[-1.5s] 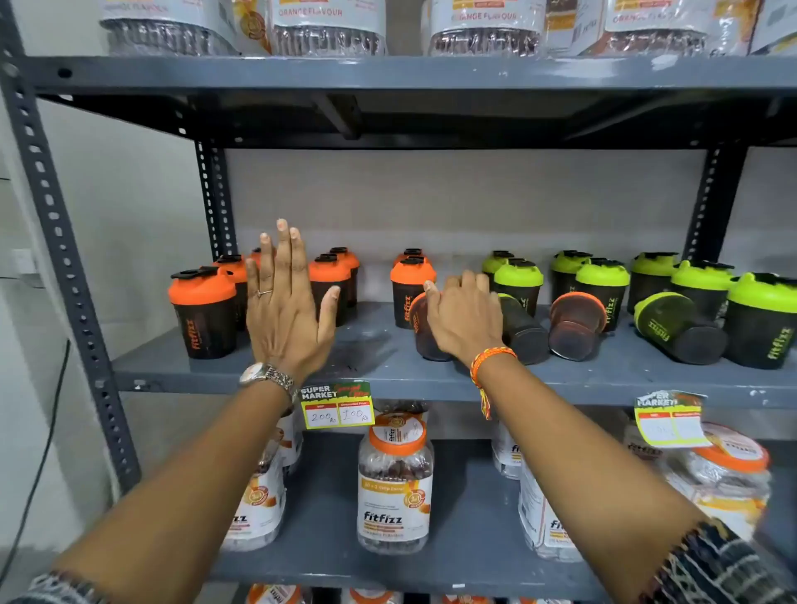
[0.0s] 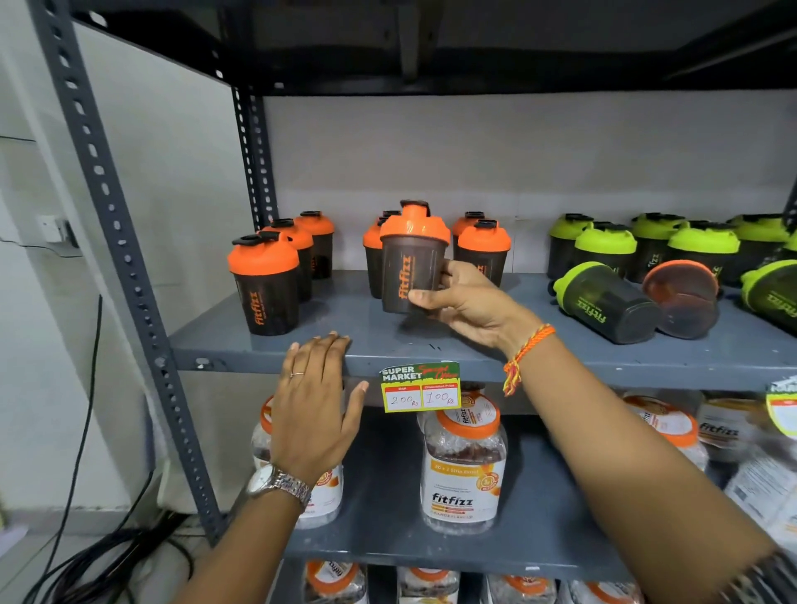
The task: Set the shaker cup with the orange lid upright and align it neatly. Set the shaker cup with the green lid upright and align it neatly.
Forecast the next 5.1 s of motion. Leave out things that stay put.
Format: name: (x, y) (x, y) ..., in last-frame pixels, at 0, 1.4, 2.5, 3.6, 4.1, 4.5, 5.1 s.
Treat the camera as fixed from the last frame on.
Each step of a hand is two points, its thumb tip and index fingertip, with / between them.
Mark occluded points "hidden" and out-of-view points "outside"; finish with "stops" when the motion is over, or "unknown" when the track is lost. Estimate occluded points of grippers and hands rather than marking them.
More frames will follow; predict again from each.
black shaker cup with orange lid: (412, 259) (381, 284) stops
black shaker cup with green lid: (606, 303) (606, 303) (606, 306) (635, 292) (641, 290) stops
black shaker cup with orange lid: (681, 299) (681, 299) (681, 299) (681, 299) (681, 299) (690, 300) (711, 291)
left hand: (359, 382)/(344, 344) (382, 363)/(370, 329) (544, 386)/(528, 351) (539, 383)/(526, 348) (543, 385)/(528, 349) (543, 388)/(528, 350) (546, 391)/(532, 350)
right hand: (411, 305)/(409, 274) (466, 295)/(465, 262) (602, 283)/(620, 300) (639, 324)/(636, 286) (658, 331)/(656, 285) (716, 274)/(751, 296) (751, 270)/(736, 287)

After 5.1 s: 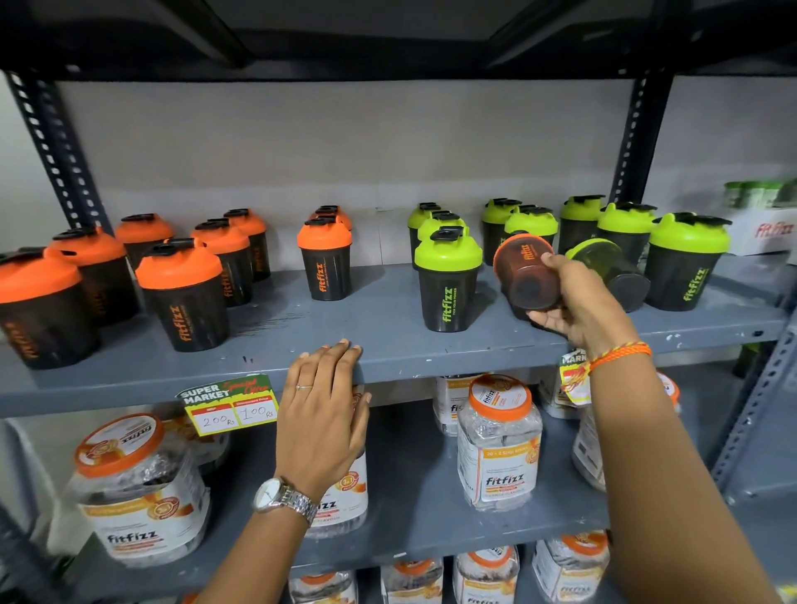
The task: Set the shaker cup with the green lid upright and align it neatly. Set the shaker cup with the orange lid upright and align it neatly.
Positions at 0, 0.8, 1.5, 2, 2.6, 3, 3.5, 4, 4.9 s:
black shaker cup with orange lid: (528, 273) (439, 196) (322, 277) (316, 288) stops
black shaker cup with green lid: (613, 274) (613, 274) (613, 274) (613, 274) (613, 274) (596, 266) (594, 266) (582, 276) (558, 268)
left hand: (365, 391)/(352, 351) (347, 406)/(341, 352) (345, 408)/(341, 356) (347, 407)/(340, 356) (379, 396)/(362, 354) (427, 389)/(411, 345) (420, 391)/(409, 344) (418, 392)/(408, 345) (423, 377)/(416, 342)
right hand: (540, 254)/(540, 269) (428, 262)/(433, 216) (332, 329)/(331, 271) (330, 338)/(323, 282) (427, 336)/(417, 290) (598, 268)/(611, 263) (595, 280)/(629, 268) (610, 258)/(602, 272) (574, 317)/(563, 270)

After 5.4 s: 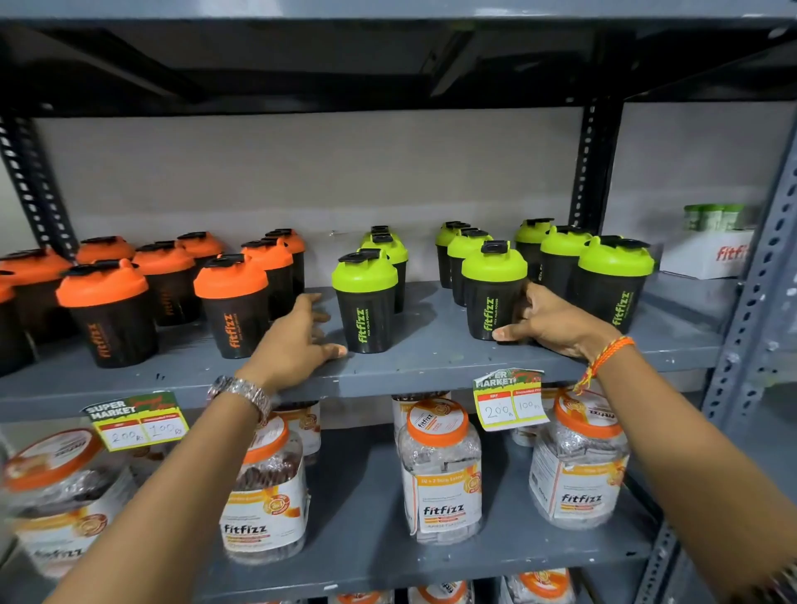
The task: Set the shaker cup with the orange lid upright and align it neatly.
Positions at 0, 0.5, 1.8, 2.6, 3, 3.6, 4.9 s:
black shaker cup with green lid: (365, 301) (386, 298) (391, 298) stops
left hand: (343, 353)/(322, 299) (383, 351)/(368, 309) (389, 349)/(372, 308) (333, 358)/(317, 305) (172, 343)/(162, 314) (109, 364)/(110, 304) (106, 372)/(103, 312)
right hand: (492, 341)/(490, 296) (501, 335)/(499, 293) (510, 342)/(506, 301) (509, 350)/(549, 295) (307, 390)/(347, 323) (240, 360)/(257, 306) (245, 365)/(264, 312)

